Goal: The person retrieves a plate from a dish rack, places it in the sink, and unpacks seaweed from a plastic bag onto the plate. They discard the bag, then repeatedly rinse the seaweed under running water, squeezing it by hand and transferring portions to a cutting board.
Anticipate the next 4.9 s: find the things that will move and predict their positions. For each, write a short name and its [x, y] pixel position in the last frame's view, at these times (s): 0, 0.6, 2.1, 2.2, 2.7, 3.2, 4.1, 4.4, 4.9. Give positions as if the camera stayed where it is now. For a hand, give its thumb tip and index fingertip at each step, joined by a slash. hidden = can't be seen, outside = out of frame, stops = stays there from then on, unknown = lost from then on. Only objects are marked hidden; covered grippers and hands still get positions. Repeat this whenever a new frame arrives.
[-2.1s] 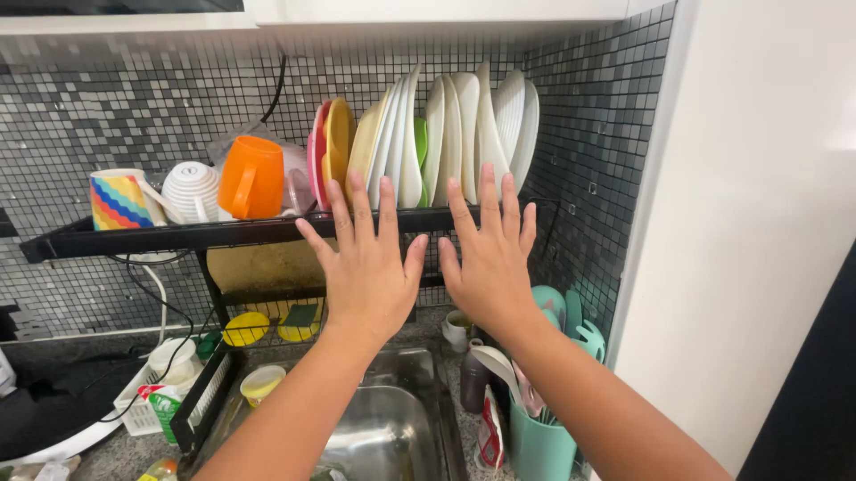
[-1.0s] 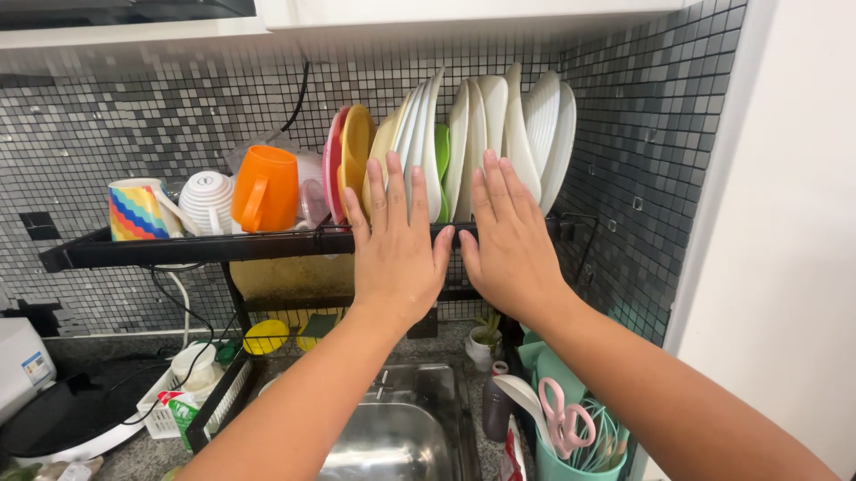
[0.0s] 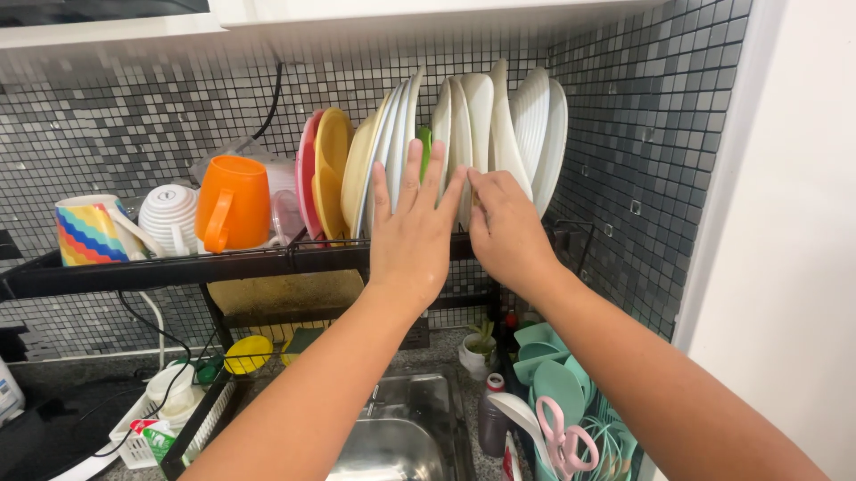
white square plate with pink flower: [503, 138] [503, 138] [496, 143] [496, 144] [505, 138] [517, 138] [529, 136] [530, 136] [523, 127]
left hand: [436, 217]/[457, 165] [434, 215]/[473, 161] [475, 214]/[481, 169] [474, 214]/[481, 170] [475, 213]/[480, 169] [474, 216]/[477, 169] [477, 218]/[476, 172] [480, 223]/[478, 173] [500, 222]/[470, 180]
right hand: [479, 210]/[469, 172] [478, 207]/[480, 163] [503, 184]/[519, 171] [504, 185]/[520, 172] [514, 173]/[527, 164] [544, 147]/[551, 143] [570, 134]/[570, 135] stops

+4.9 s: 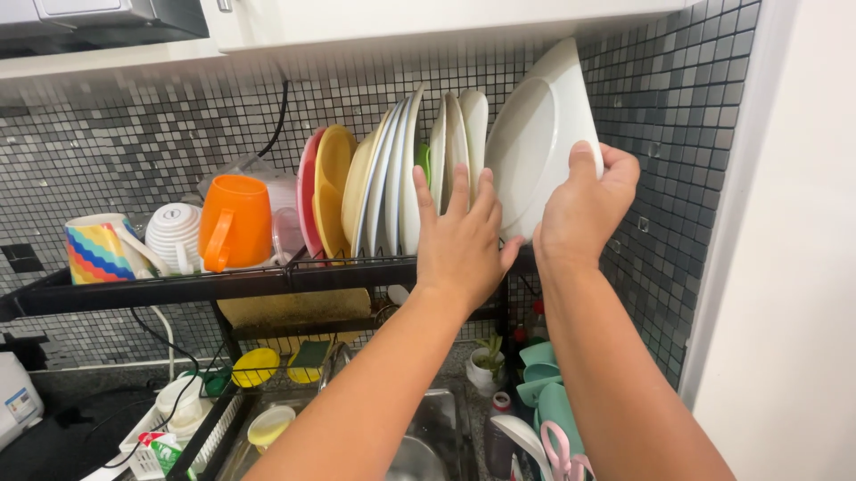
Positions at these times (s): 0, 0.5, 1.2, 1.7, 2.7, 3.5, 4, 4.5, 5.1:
white square plate with pink flower: [540, 144] [541, 143] [536, 142] [534, 144] [610, 141] [549, 224] [368, 399] outside outside
left hand: [516, 241]/[486, 198] [535, 246]/[487, 215] [512, 230]/[502, 206] [532, 238]/[508, 184] [516, 276]/[512, 204] [467, 333]/[478, 280] [178, 429]/[283, 420] outside outside
right hand: [586, 145]/[591, 146] [601, 73]/[600, 79] [535, 203]/[570, 135] [528, 189]/[527, 157] [612, 177]/[611, 162] [480, 374]/[484, 385] outside outside outside/[349, 453]

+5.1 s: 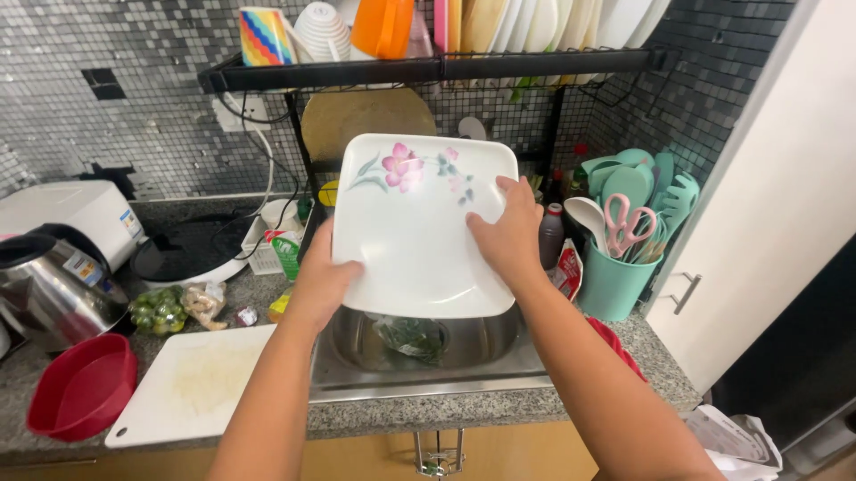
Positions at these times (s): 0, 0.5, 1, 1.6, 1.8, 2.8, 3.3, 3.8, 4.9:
white square plate with pink flower: [424, 224] [417, 263] [394, 280] [320, 305] [276, 324] [277, 353] [300, 356] [347, 342] [371, 287]
left hand: [359, 266]/[350, 216] [364, 275]/[323, 243] [337, 294]/[320, 283] [252, 324]/[245, 304] [200, 344]/[199, 325] [207, 368]/[209, 353] [253, 362]/[225, 354] [291, 346]/[279, 336] [317, 280]/[314, 275]
right hand: [469, 222]/[503, 178] [468, 249]/[480, 228] [440, 260]/[446, 241] [368, 285]/[377, 261] [325, 302]/[339, 274] [332, 329]/[332, 323] [352, 344]/[367, 313] [401, 321]/[405, 309] [414, 326]/[424, 318]

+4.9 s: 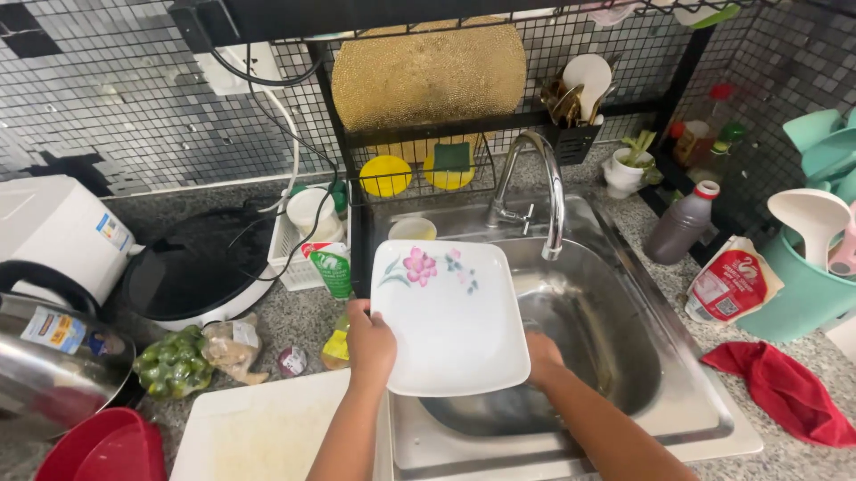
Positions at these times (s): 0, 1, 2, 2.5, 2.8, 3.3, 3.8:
white square plate with pink flower: [448, 317] [523, 340] [519, 339] [517, 338] [512, 335] [519, 328] [509, 325]
clear plastic bag: hidden [540, 314] [530, 319] [527, 324] [528, 324] [521, 327] [515, 324]
bunch of green seaweed: hidden [540, 319] [529, 323] [527, 330] [528, 330] [520, 332] [514, 329]
left hand: [376, 312]/[369, 304] [452, 336]/[446, 330] [446, 343]/[441, 336] [467, 357]/[449, 342] [467, 362]/[439, 339] [491, 355]/[456, 336] [498, 357]/[468, 321]
right hand: [498, 353]/[506, 336] [559, 307]/[560, 293] [554, 321]/[548, 306] [546, 321]/[544, 306] [549, 324]/[542, 306] [539, 328]/[535, 310] [532, 328]/[527, 310]

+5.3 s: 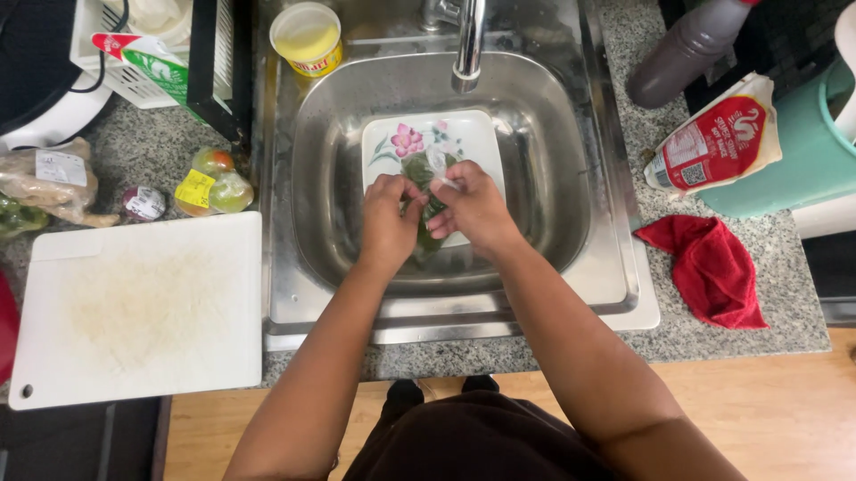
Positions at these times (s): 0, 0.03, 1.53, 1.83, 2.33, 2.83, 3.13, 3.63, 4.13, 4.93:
clear plastic bag: [429, 190] [428, 190] [443, 172] [439, 193] [436, 198] [444, 203] [436, 185] [429, 212] [429, 218] [438, 223]
bunch of green seaweed: [428, 203] [427, 205] [440, 189] [440, 202] [440, 212] [448, 215] [441, 218] [432, 230] [431, 232] [443, 235]
left hand: [421, 197]/[411, 194] [420, 196]/[411, 193] [425, 176]/[421, 174] [433, 193]/[422, 178] [438, 206]/[425, 192] [440, 203]/[427, 199] [418, 188]/[398, 183] [418, 174]/[412, 173] [429, 181]/[409, 184] [425, 167]/[439, 167]
right hand: [437, 184]/[444, 179] [438, 184]/[445, 178] [470, 188]/[478, 188] [460, 188]/[461, 169] [456, 180]/[458, 172] [462, 166]/[459, 161] [460, 172]/[454, 154] [431, 173]/[426, 161] [435, 179]/[424, 159] [439, 167]/[431, 161]

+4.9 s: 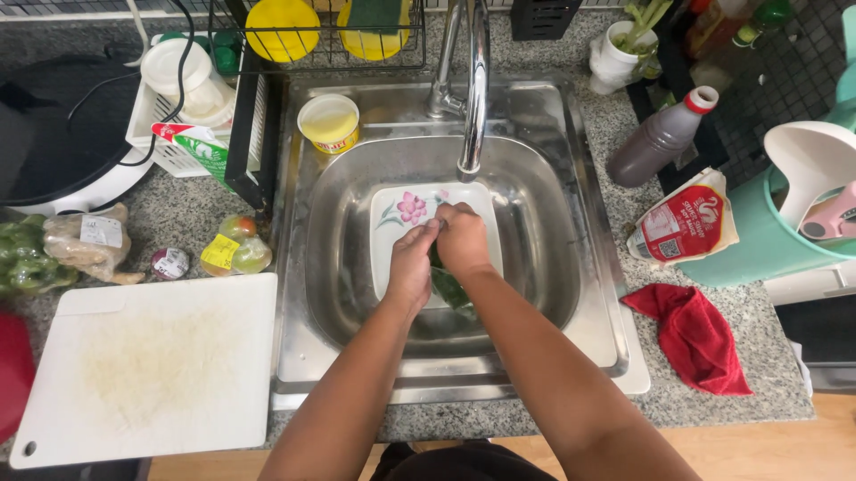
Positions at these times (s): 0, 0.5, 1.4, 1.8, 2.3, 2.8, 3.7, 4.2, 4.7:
clear plastic bag: [443, 274] [439, 250] [442, 258] [439, 255] [440, 263] [443, 263] [442, 231] [437, 222] [430, 220]
bunch of green seaweed: [447, 285] [441, 266] [442, 267] [439, 262] [434, 263] [440, 272] [448, 259] [444, 260] [438, 249]
left hand: [431, 223]/[443, 223] [424, 234]/[414, 220] [431, 242]/[430, 234] [410, 258]/[409, 240] [394, 268]/[397, 262] [426, 242]/[423, 241] [429, 222]/[430, 224] [426, 229]/[415, 233] [411, 225]/[414, 210]
right hand: [444, 223]/[436, 218] [451, 222]/[445, 211] [447, 236]/[445, 229] [472, 234]/[468, 238] [505, 243]/[497, 243] [471, 245]/[459, 237] [456, 223]/[457, 220] [464, 217]/[460, 211] [450, 219]/[451, 218]

